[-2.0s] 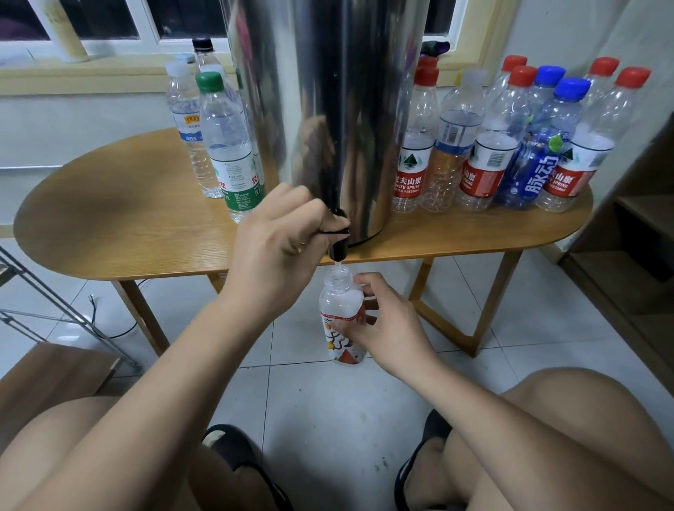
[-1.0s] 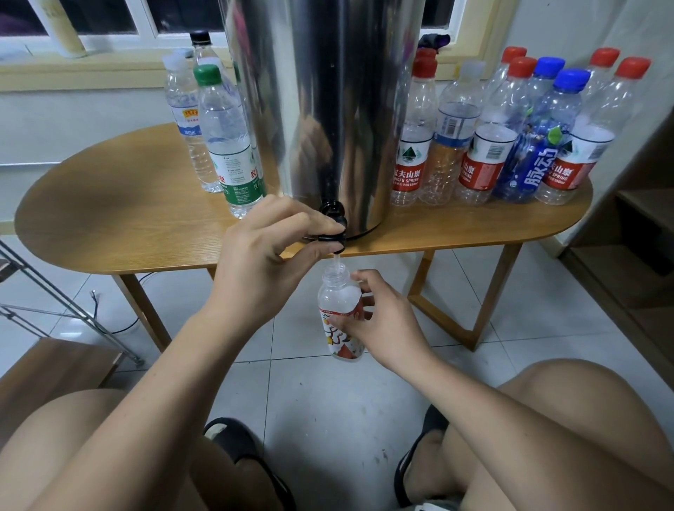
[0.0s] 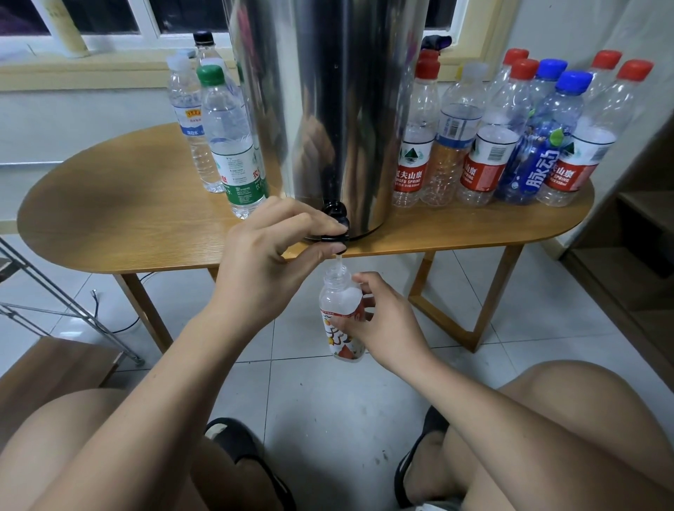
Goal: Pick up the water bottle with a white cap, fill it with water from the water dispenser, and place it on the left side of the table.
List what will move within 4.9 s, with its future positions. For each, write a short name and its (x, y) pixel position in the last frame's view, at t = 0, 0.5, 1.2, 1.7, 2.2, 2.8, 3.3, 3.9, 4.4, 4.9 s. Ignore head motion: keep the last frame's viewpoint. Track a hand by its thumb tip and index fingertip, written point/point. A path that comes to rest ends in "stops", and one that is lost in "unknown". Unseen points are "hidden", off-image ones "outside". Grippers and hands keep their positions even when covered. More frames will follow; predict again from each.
left hand: (336, 242)/(333, 230) (336, 242)/(335, 229) (336, 245)/(335, 227) (337, 246)/(334, 224) (341, 249)/(332, 210) (347, 243)/(335, 205) (347, 243)/(336, 201) (347, 243)/(336, 208) (346, 243)/(337, 221) (346, 241)/(337, 216)

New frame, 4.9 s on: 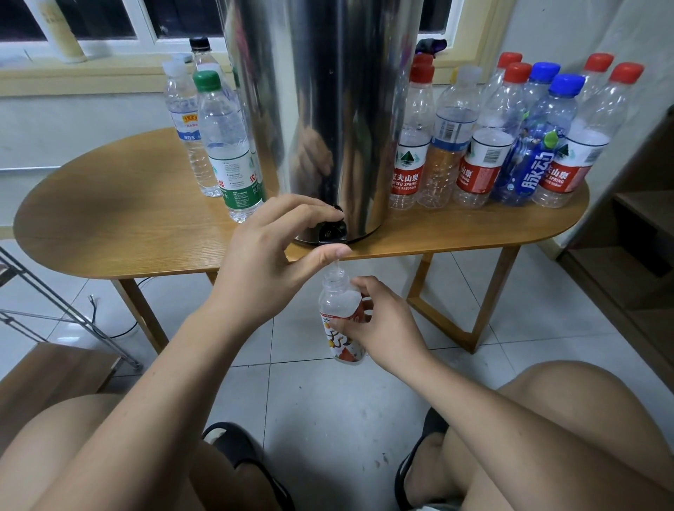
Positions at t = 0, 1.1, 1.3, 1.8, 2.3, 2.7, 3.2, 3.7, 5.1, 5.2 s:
short bottle with colorful white label: (341, 317) (342, 316) (341, 316) (342, 315) (342, 315) (341, 315) (336, 319) (336, 325) (331, 337) (332, 337)
white bottle cap: hidden hidden hidden hidden hidden hidden (264, 249) (278, 254) (310, 300) (309, 301)
black dispenser tap lever: (333, 238) (335, 236) (336, 224) (335, 200) (335, 198) (333, 193) (332, 200) stops
left hand: (343, 245)/(334, 220) (338, 235)/(338, 216) (338, 222)/(338, 212) (337, 197)/(333, 201) (336, 197)/(334, 198) (339, 189)/(340, 200) (265, 242)/(260, 228) (287, 257)/(284, 251) (320, 316)/(326, 287) (328, 317)/(314, 297)
right hand: (331, 317)/(350, 281) (332, 317)/(351, 281) (332, 316)/(349, 283) (332, 317)/(350, 282) (331, 317)/(349, 282) (331, 317)/(348, 280) (325, 324)/(343, 283) (327, 331)/(344, 289) (320, 344)/(333, 303) (318, 345)/(332, 303)

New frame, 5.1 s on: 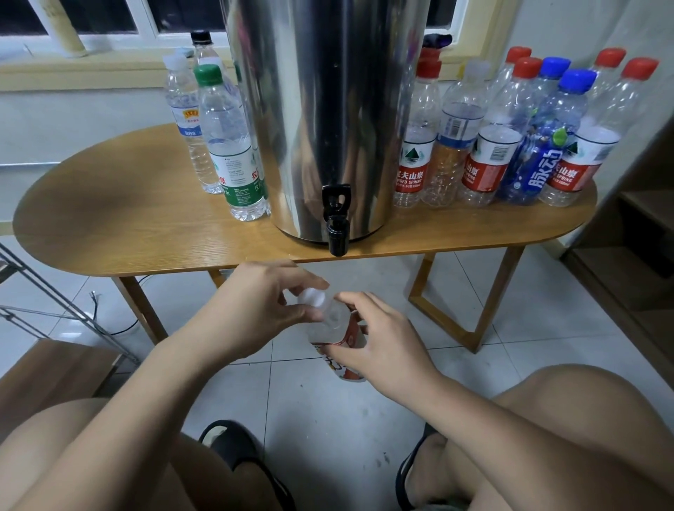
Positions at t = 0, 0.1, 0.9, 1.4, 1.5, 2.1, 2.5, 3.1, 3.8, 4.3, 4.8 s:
short bottle with colorful white label: (334, 337) (335, 338) (335, 337) (338, 330) (341, 327) (339, 325) (268, 248) (236, 185) (223, 168) stops
white bottle cap: (313, 300) (312, 301) (314, 297) (329, 286) (336, 277) (339, 276) (255, 195) (217, 127) (204, 112) stops
left hand: (322, 317)/(328, 286) (330, 318)/(316, 296) (333, 309)/(320, 292) (327, 299)/(332, 262) (320, 296)/(320, 254) (344, 351)/(335, 308) (282, 276)/(262, 241) (253, 200)/(217, 178) (245, 202)/(204, 192) (318, 256)/(304, 257) (371, 270)/(363, 272)
right hand: (322, 344)/(336, 303) (321, 346)/(334, 303) (322, 343)/(335, 299) (329, 335)/(342, 289) (331, 327)/(347, 284) (334, 331)/(350, 279) (337, 326)/(347, 285) (338, 328)/(339, 299) (361, 301)/(364, 284) (466, 242)/(473, 230) (577, 173)/(614, 169)

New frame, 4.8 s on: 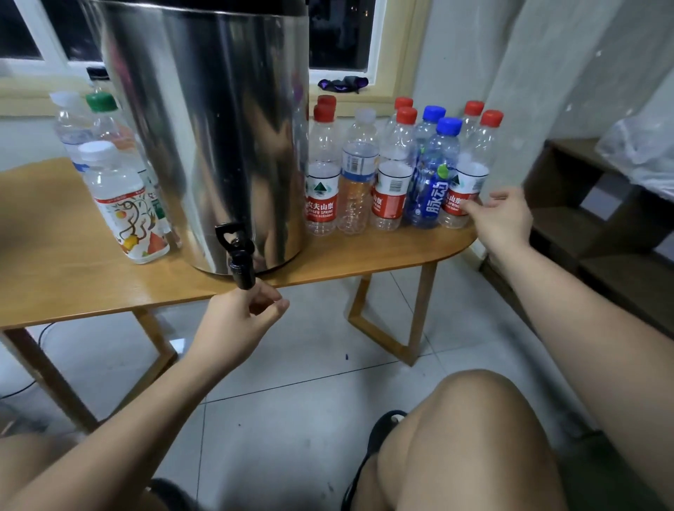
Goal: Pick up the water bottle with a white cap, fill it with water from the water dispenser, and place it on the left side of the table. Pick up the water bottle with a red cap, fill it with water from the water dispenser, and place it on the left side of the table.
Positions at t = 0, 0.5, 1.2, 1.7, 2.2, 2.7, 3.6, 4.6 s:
clear bottle with red and white label: (468, 176) (468, 175) (410, 218) (263, 353) (236, 387) (245, 400) (271, 390) (269, 362)
red bottle cap: (492, 118) (492, 118) (434, 143) (243, 282) (209, 324) (221, 337) (226, 341) (170, 281)
left hand: (286, 299)/(278, 302) (293, 308)/(285, 310) (283, 321)/(276, 313) (215, 301)/(220, 286) (229, 328)/(235, 304) (238, 341)/(251, 312) (253, 356)/(242, 317) (192, 290)/(184, 267)
right hand: (459, 201)/(487, 197) (445, 195)/(474, 180) (388, 248)/(416, 215) (257, 394)/(278, 340) (240, 390)/(265, 327) (236, 389)/(252, 341) (243, 390)/(261, 340) (251, 357)/(272, 316)

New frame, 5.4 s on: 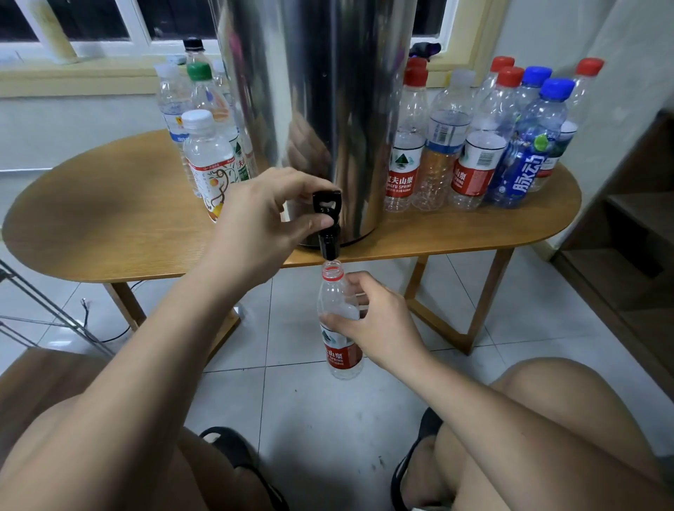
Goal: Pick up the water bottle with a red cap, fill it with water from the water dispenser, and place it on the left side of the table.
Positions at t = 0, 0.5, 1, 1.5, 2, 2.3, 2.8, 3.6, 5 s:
red bottle cap: (271, 243) (284, 238) stops
black dispenser tap lever: (327, 204) (325, 225) stops
left hand: (324, 223)/(328, 194) (318, 230)/(319, 225) (326, 230)/(326, 219) stops

